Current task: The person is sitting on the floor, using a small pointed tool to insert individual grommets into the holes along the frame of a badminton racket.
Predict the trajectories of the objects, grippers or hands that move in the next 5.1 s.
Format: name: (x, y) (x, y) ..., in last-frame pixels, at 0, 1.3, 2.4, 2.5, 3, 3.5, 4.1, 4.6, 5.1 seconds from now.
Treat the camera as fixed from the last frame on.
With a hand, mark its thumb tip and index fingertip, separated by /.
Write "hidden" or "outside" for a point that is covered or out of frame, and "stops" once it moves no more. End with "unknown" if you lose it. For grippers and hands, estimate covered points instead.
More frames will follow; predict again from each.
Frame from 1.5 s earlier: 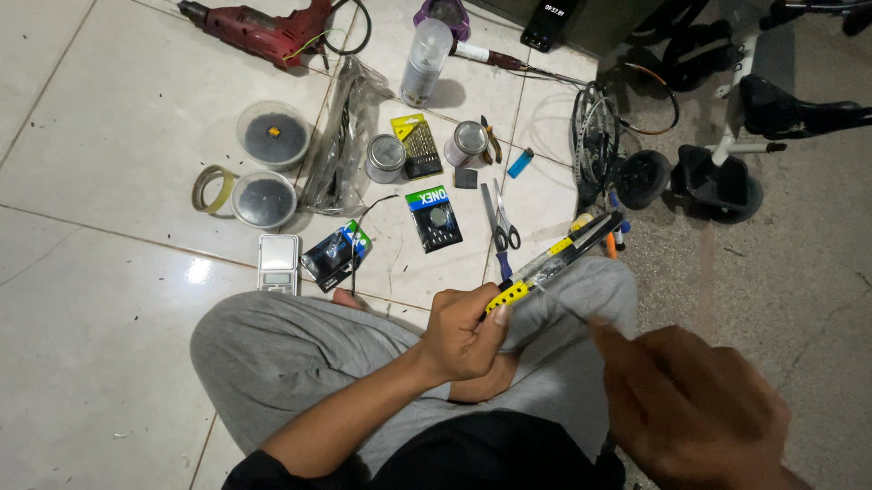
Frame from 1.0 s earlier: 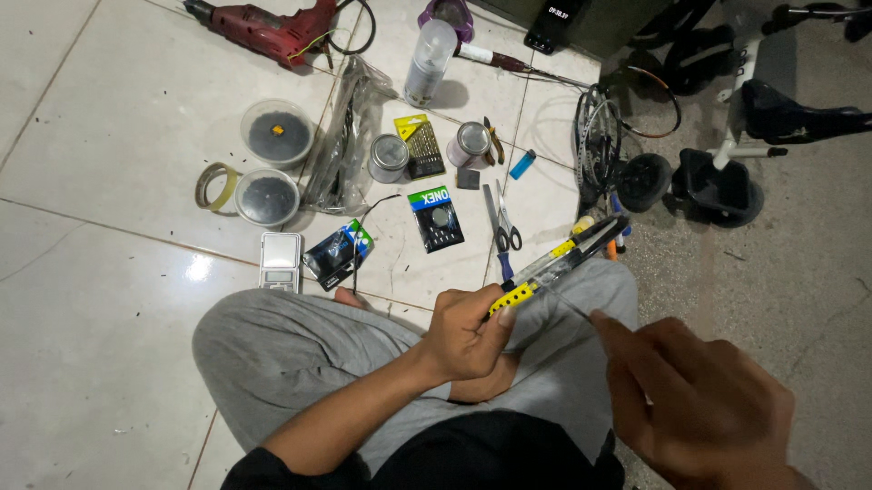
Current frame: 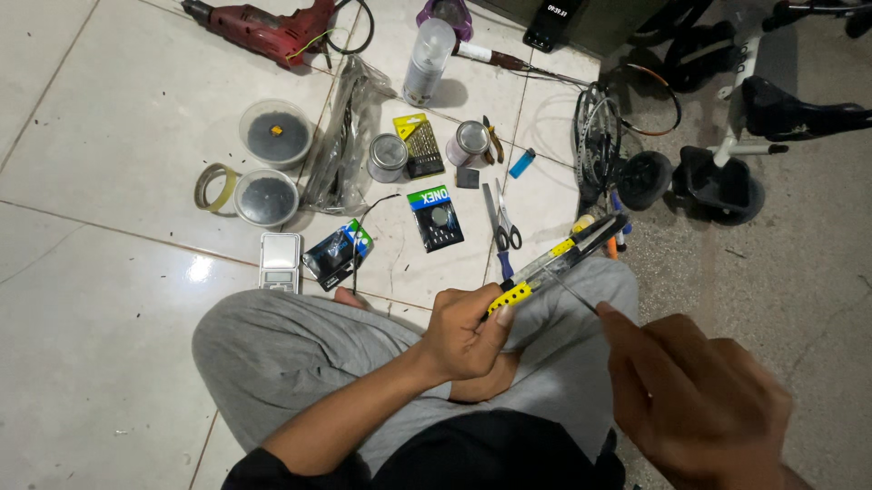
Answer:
black and yellow badminton racket: (555, 263) (553, 258) (552, 260) (552, 260) (507, 205) (360, 109) (369, 86) (377, 85) (368, 87)
thin pointed metal tool: (574, 293) (601, 287) (589, 289) (589, 278) (575, 317) (574, 237) (468, 224) (457, 229) (450, 232)
left hand: (507, 309)/(497, 327) (502, 306)/(487, 323) (504, 308)/(490, 325) (503, 307)/(490, 324) (402, 267)/(420, 294) (248, 294)/(263, 318) (397, 172)/(384, 180) (403, 146)/(406, 147) (388, 141)/(399, 139)
right hand: (622, 329)/(601, 315) (638, 316)/(622, 307) (643, 325)/(614, 308) (652, 317)/(622, 303) (626, 343)/(598, 324) (603, 258)/(587, 250) (488, 234)/(480, 229) (478, 237)/(471, 236) (472, 241)/(466, 242)

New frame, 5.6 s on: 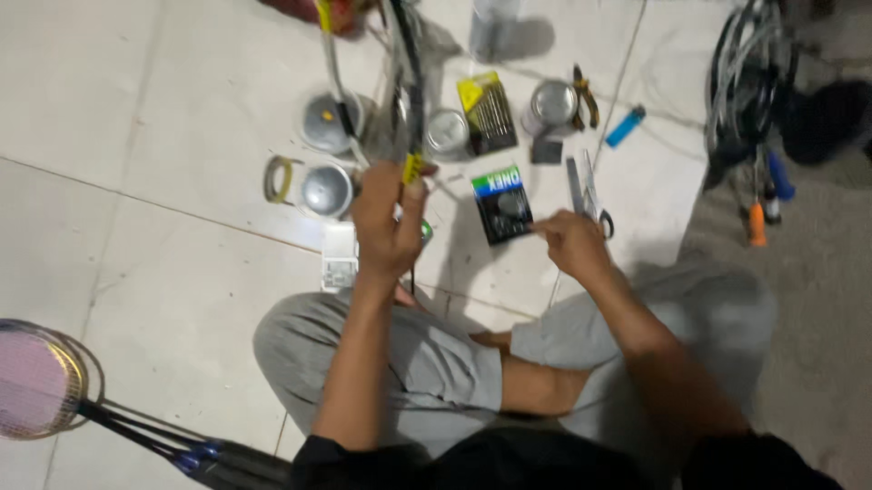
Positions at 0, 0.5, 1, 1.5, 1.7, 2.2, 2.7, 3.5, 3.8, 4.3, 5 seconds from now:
black and yellow badminton racket: (375, 82) (351, 111) (334, 121) (334, 116) (333, 116) (330, 116) stops
thin pointed metal tool: (518, 226) (545, 218) (453, 203) (444, 208) (440, 210) (441, 204) (435, 229) (435, 229) (434, 215) (433, 225) (431, 230)
left hand: (417, 180)/(435, 170) (414, 263)/(439, 246) (401, 274)/(431, 258) (402, 273)/(432, 258) (400, 272)/(430, 256) (397, 274)/(428, 256) stops
right hand: (545, 233)/(531, 231) (576, 221)/(576, 215) (503, 198)/(488, 203) (502, 193)/(473, 204) (502, 197)/(472, 208) (502, 189)/(472, 204) (506, 205)/(463, 224) (496, 201)/(464, 225) (498, 191)/(468, 212) (488, 206)/(458, 221) (488, 209)/(454, 227)

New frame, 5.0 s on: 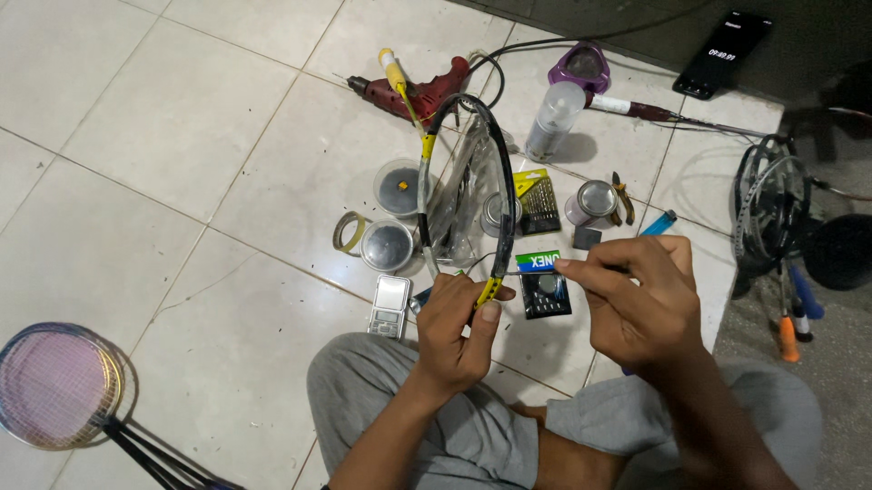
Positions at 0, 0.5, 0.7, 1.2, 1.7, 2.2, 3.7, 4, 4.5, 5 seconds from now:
thin pointed metal tool: (531, 271) (533, 271) (526, 269) (534, 245) (530, 245) (533, 244) (531, 252) (532, 241) (533, 240) (528, 267)
right hand: (581, 259)/(553, 269) (580, 257)/(559, 272) (576, 253)/(556, 267) (586, 237)/(563, 243) (583, 237)/(554, 246) (578, 243)/(561, 240) (583, 244)/(563, 245) (578, 239)/(564, 234) (585, 240)/(562, 237) (572, 264)/(557, 263)

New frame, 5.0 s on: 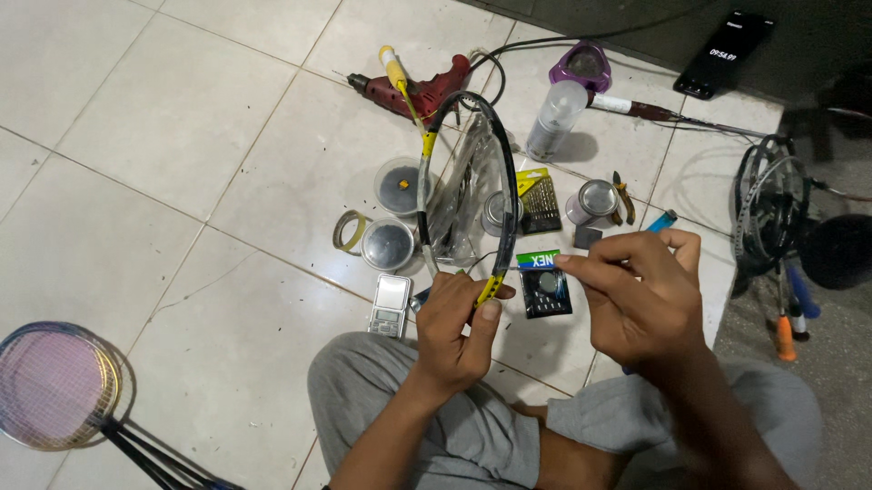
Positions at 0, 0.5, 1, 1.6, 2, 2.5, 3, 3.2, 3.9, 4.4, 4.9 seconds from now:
black and yellow badminton racket: (462, 176) (463, 177) (462, 175) (463, 175) (462, 175) (464, 175) (464, 176) (464, 176) (462, 175) (466, 178) (490, 185)
thin pointed metal tool: (533, 267) (540, 244) (538, 244) (530, 269) (536, 251) (535, 241) (536, 243) (531, 264) (521, 273) (539, 281) (587, 284)
left hand: (492, 304)/(511, 295) (492, 303)/(511, 296) (492, 303)/(511, 296) (492, 303)/(511, 296) (493, 303)/(510, 295) (492, 302)/(511, 295) (493, 302)/(512, 295) (492, 302)/(511, 295) (494, 299)/(515, 291) (504, 304)/(520, 296) (541, 309)/(544, 302)
right hand: (577, 264)/(562, 263) (573, 243)/(570, 235) (583, 241)/(570, 238) (580, 261)/(563, 264) (585, 246)/(570, 244) (588, 244)/(564, 238) (588, 244)/(565, 241) (574, 261)/(560, 260) (563, 260)/(545, 264) (611, 276)/(568, 284) (644, 303)/(611, 288)

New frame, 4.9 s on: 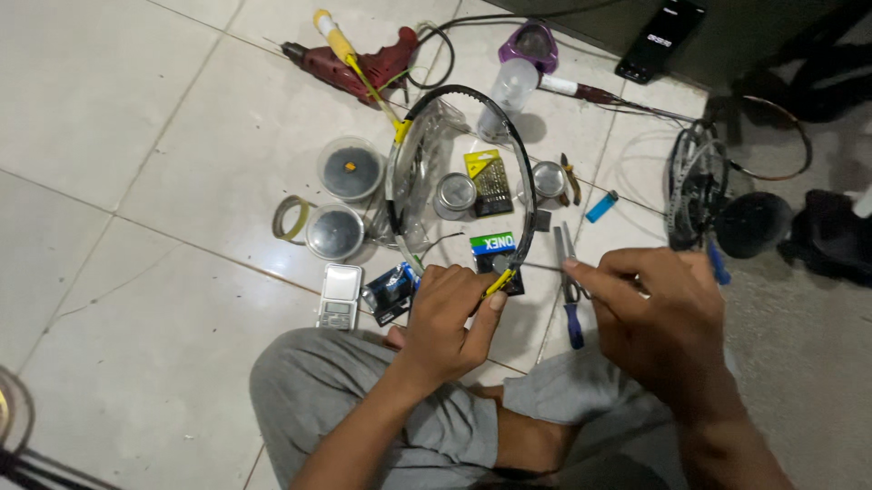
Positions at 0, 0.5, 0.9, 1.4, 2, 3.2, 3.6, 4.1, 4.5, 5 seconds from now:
black and yellow badminton racket: (443, 166) (454, 176) (453, 176) (453, 173) (460, 185) (434, 163) (406, 166) stops
thin pointed metal tool: (542, 267) (576, 254) (575, 254) (556, 261) (574, 258) (524, 245) (455, 270) (470, 252) stops
left hand: (499, 295)/(501, 287) (513, 298)/(513, 294) (512, 298)/(511, 294) (511, 297)/(510, 295) (523, 302)/(518, 299) (474, 298)/(482, 293) (423, 310)/(446, 299) (426, 308)/(451, 300) stops
right hand: (597, 284)/(566, 270) (630, 279)/(605, 257) (627, 271)/(601, 258) (609, 265)/(585, 263) (646, 275)/(614, 272) (582, 251)/(552, 243) (525, 265)/(491, 263) (537, 255)/(510, 253) (552, 258)/(506, 260) (545, 253)/(511, 256)

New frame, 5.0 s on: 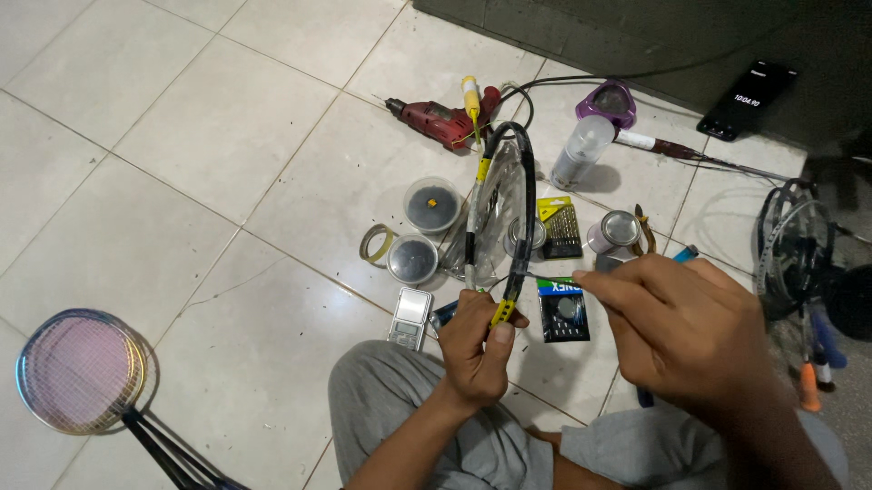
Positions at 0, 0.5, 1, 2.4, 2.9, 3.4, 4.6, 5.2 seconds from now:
black and yellow badminton racket: (497, 201) (497, 201) (496, 200) (507, 220) (503, 225) (500, 228) (495, 194) (493, 193)
thin pointed metal tool: (548, 278) (541, 299) (545, 294) (585, 328) (577, 328) (577, 336) (551, 280) (549, 285)
right hand: (614, 283)/(582, 283) (598, 304)/(571, 302) (607, 299)/(578, 297) (602, 345)/(595, 335) (596, 347)/(593, 340) (600, 348)/(590, 344) (604, 279)/(584, 284) (592, 284)/(579, 283)

